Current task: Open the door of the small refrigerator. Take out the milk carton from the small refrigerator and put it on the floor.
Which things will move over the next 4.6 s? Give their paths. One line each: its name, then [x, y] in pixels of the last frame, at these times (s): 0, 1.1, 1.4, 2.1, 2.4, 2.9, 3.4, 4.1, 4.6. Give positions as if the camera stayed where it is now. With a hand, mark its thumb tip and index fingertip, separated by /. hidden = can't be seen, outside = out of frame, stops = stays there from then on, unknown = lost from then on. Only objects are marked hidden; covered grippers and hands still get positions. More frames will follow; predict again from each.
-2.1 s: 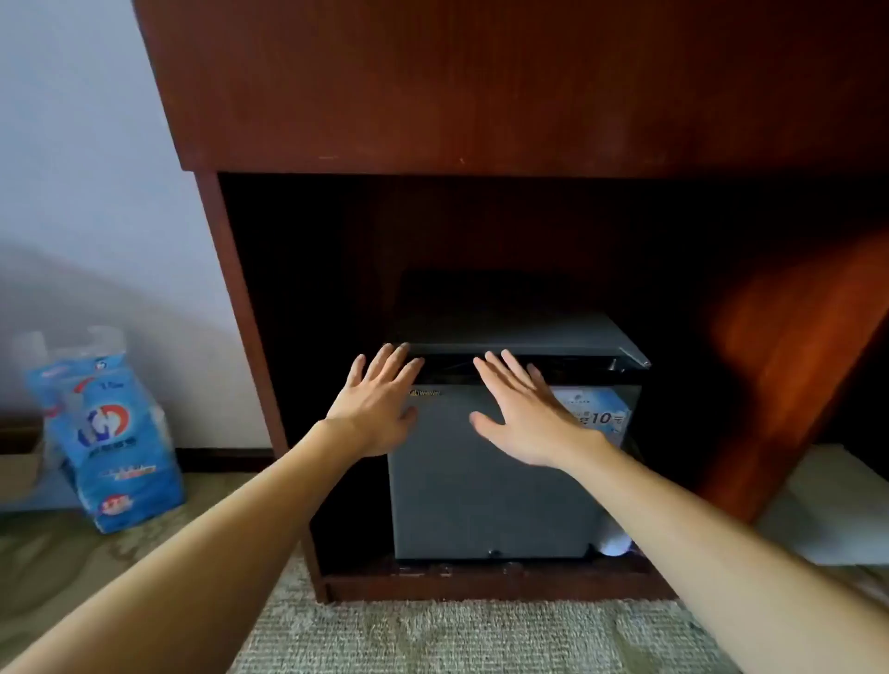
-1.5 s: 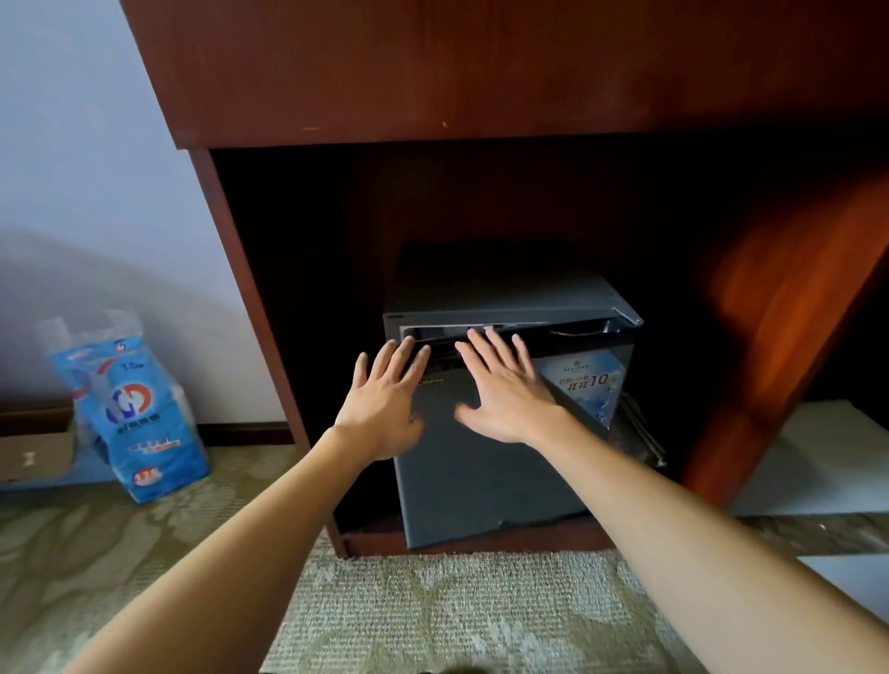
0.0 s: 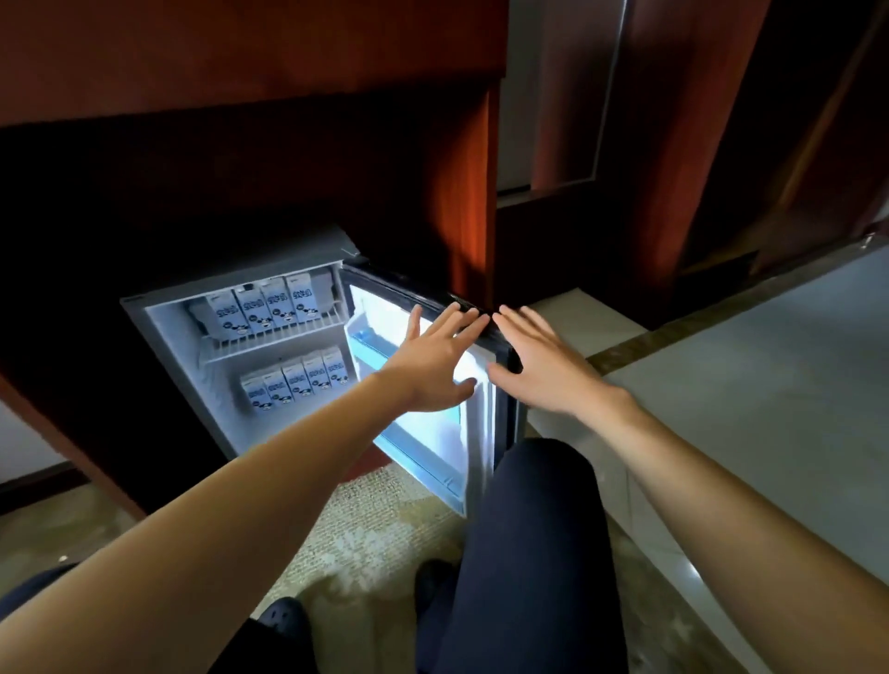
mini fridge door: [424, 396] [451, 341] [453, 342] [514, 352] stops
small milk carton: [226, 314] [226, 314] [226, 314] [226, 314] [226, 314] [226, 314] [228, 315] [239, 325] [312, 359]
small milk carton: [303, 296] [303, 296] [303, 296] [303, 296] [303, 296] [303, 296] [299, 299] [284, 322] [343, 355]
left hand: [475, 379]/[484, 310] [487, 303]/[498, 252] [413, 325]/[415, 274] [262, 370]/[252, 332] [254, 357]/[245, 327] [245, 335]/[211, 323] [240, 329]/[219, 326] [245, 354]/[237, 339] [323, 382]/[316, 356]
right hand: [488, 362]/[497, 307] [526, 290]/[523, 243] [456, 310]/[451, 265] [299, 350]/[289, 314] [286, 338]/[289, 310] [296, 314]/[317, 293] [290, 316]/[315, 311] [278, 348]/[293, 323] [329, 374]/[328, 335]

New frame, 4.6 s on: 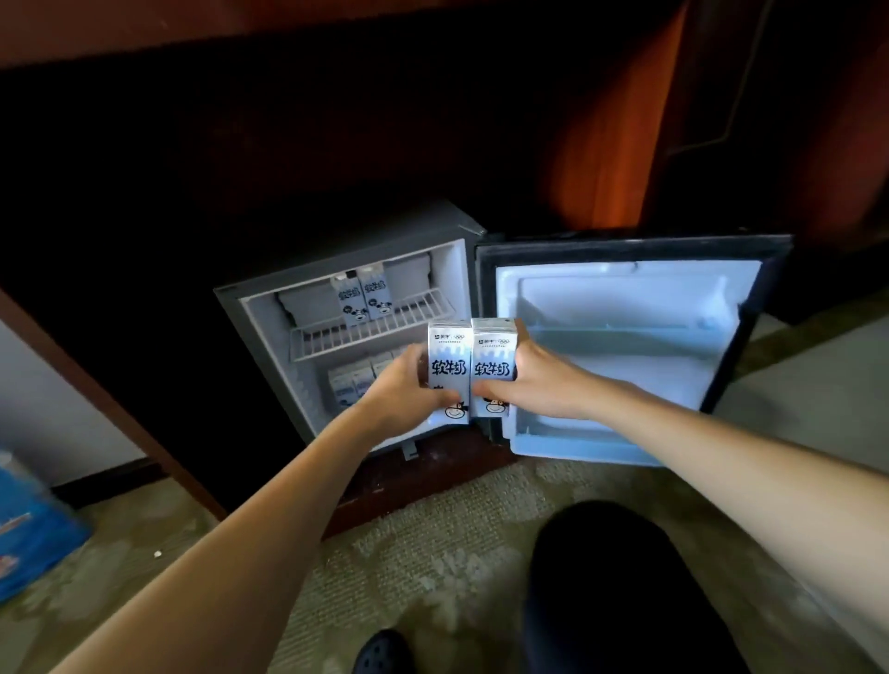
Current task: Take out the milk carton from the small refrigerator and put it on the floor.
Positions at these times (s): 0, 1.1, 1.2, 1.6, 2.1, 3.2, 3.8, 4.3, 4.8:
small milk carton: [449, 368] [719, 598] [716, 620] [728, 660] [704, 658] stops
small milk carton: [350, 299] [350, 299] [350, 299] [350, 299] [350, 299] [350, 299] [350, 299] [349, 301] [368, 336]
small milk carton: [376, 292] [376, 292] [376, 292] [376, 292] [376, 292] [376, 292] [376, 292] [377, 291] [398, 330]
small milk carton: [493, 366] [772, 627] [769, 647] outside outside stops
left hand: [458, 396]/[444, 362] [716, 613]/[713, 571] [708, 630]/[700, 592] [728, 672]/[704, 631] [701, 644]/[684, 594] [395, 378]/[392, 361] [359, 334]/[346, 316] [360, 311]/[346, 304] [374, 353]/[369, 337]
right hand: [470, 388]/[462, 336] [770, 629]/[763, 604] [772, 657]/[761, 629] outside [751, 651]/[752, 615] [415, 377]/[411, 353] [382, 316]/[393, 293] [378, 296]/[377, 295] [394, 331]/[403, 333]

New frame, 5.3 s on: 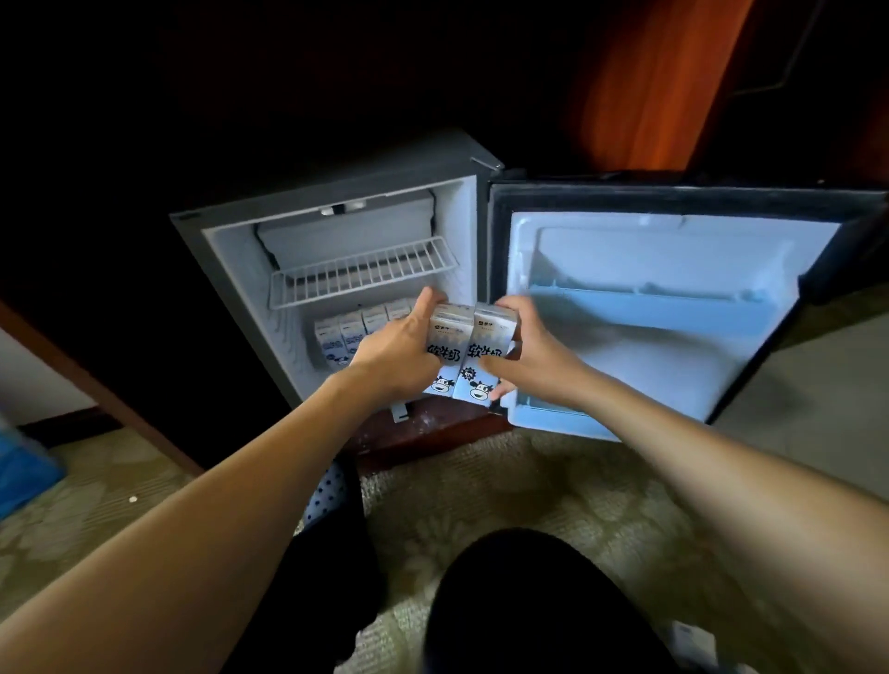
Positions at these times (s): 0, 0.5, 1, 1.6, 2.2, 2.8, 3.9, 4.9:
small milk carton: [447, 350] [616, 444] [686, 526] [662, 624] [651, 627] stops
small milk carton: [486, 353] [661, 453] [734, 546] [734, 636] [741, 639] stops
left hand: [431, 360]/[447, 307] [615, 431]/[618, 404] [688, 547]/[673, 500] [651, 641]/[637, 593] [705, 566]/[699, 527] [487, 393]/[483, 359] [356, 358]/[354, 317] [345, 376]/[364, 339]
right hand: [481, 363]/[491, 314] [664, 438]/[669, 421] [729, 543]/[740, 529] [755, 635]/[751, 623] [753, 563]/[735, 542] [568, 391]/[554, 378] [390, 341]/[386, 323] [413, 345]/[397, 313]

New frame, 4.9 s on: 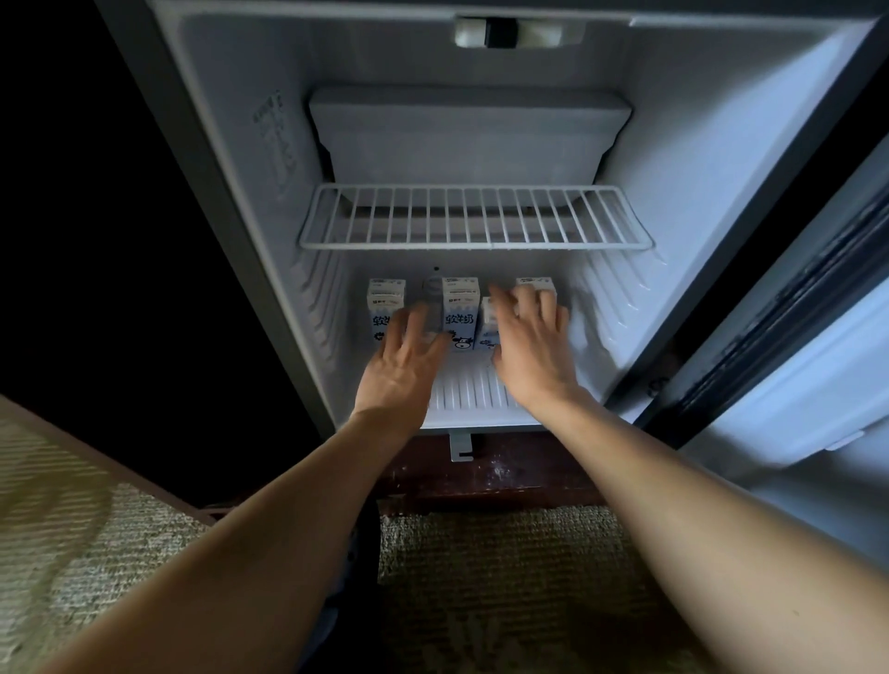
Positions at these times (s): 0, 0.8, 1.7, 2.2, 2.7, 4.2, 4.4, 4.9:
small milk carton: [414, 331] [465, 399] outside outside outside outside stops
small milk carton: [490, 321] [533, 415] outside outside outside hidden hidden hidden
left hand: [399, 381]/[443, 330] [482, 409]/[493, 354] outside outside outside [575, 536]/[557, 396] [472, 451]/[464, 359] [412, 371]/[413, 308]
right hand: [513, 357]/[502, 300] [556, 424]/[566, 403] unknown

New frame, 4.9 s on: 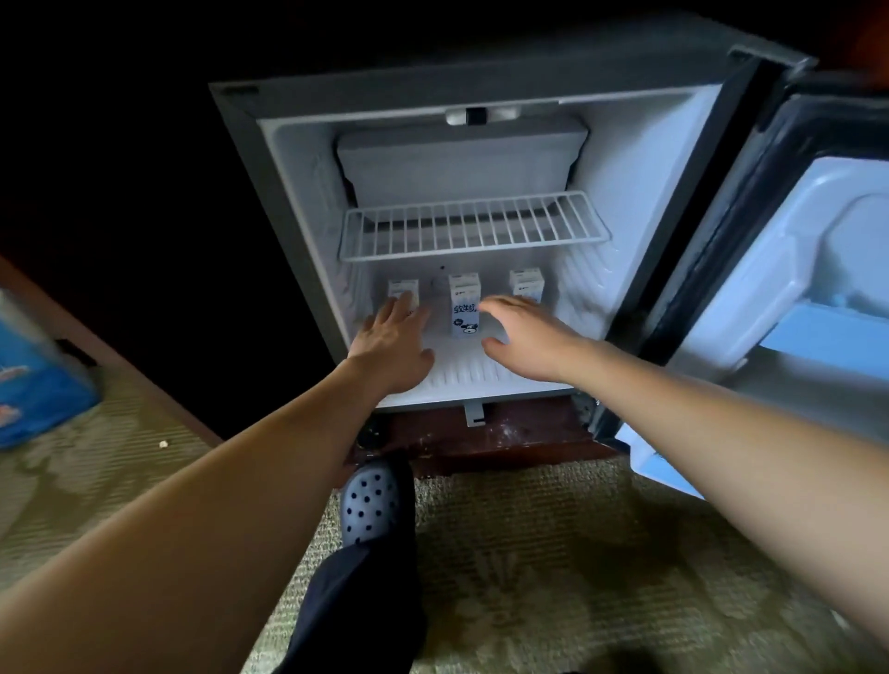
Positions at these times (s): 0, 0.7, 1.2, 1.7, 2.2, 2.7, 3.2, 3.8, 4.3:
small milk carton: [403, 293] [390, 331] [445, 358] [689, 479] outside outside outside outside outside
small milk carton: [465, 303] [467, 327] [504, 370] [871, 574] outside outside outside outside outside
left hand: [431, 351]/[427, 301] [393, 356]/[413, 308] [455, 350]/[448, 327] [771, 486]/[734, 441] outside outside outside outside outside
right hand: [485, 338]/[479, 300] [482, 346]/[470, 291] [506, 365]/[511, 350] outside outside outside outside outside outside

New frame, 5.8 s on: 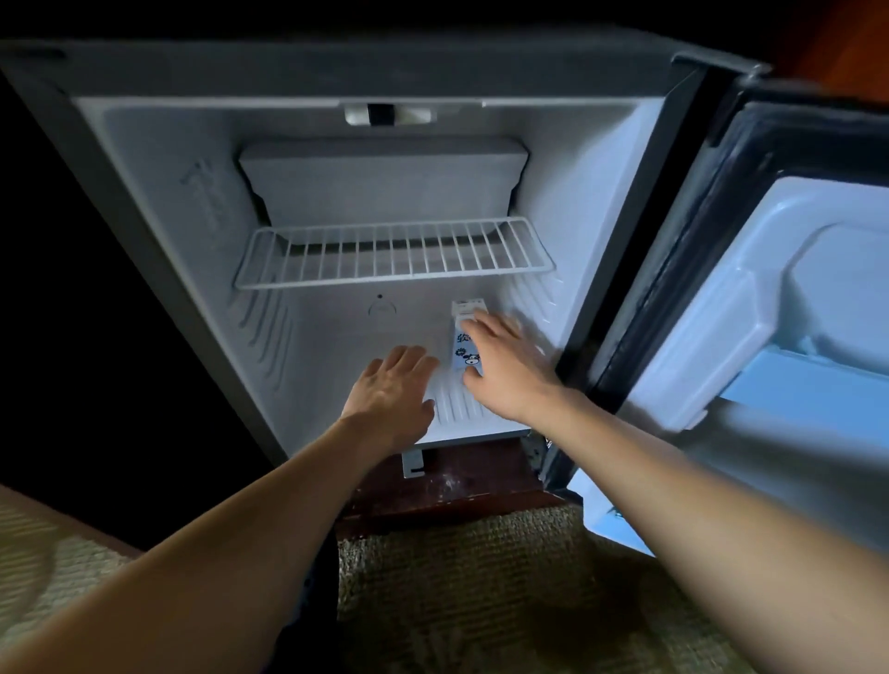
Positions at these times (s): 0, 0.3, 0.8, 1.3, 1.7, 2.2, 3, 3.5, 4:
small milk carton: [468, 335] [468, 335] [468, 358] [455, 392] outside hidden outside outside hidden
left hand: [435, 396]/[439, 351] [421, 431]/[429, 385] [421, 444]/[429, 403] [458, 433]/[446, 375] outside/[809, 477] unknown
right hand: [470, 364]/[464, 318] [457, 372]/[453, 325] [481, 370]/[475, 344] [469, 390]/[462, 362] outside unknown

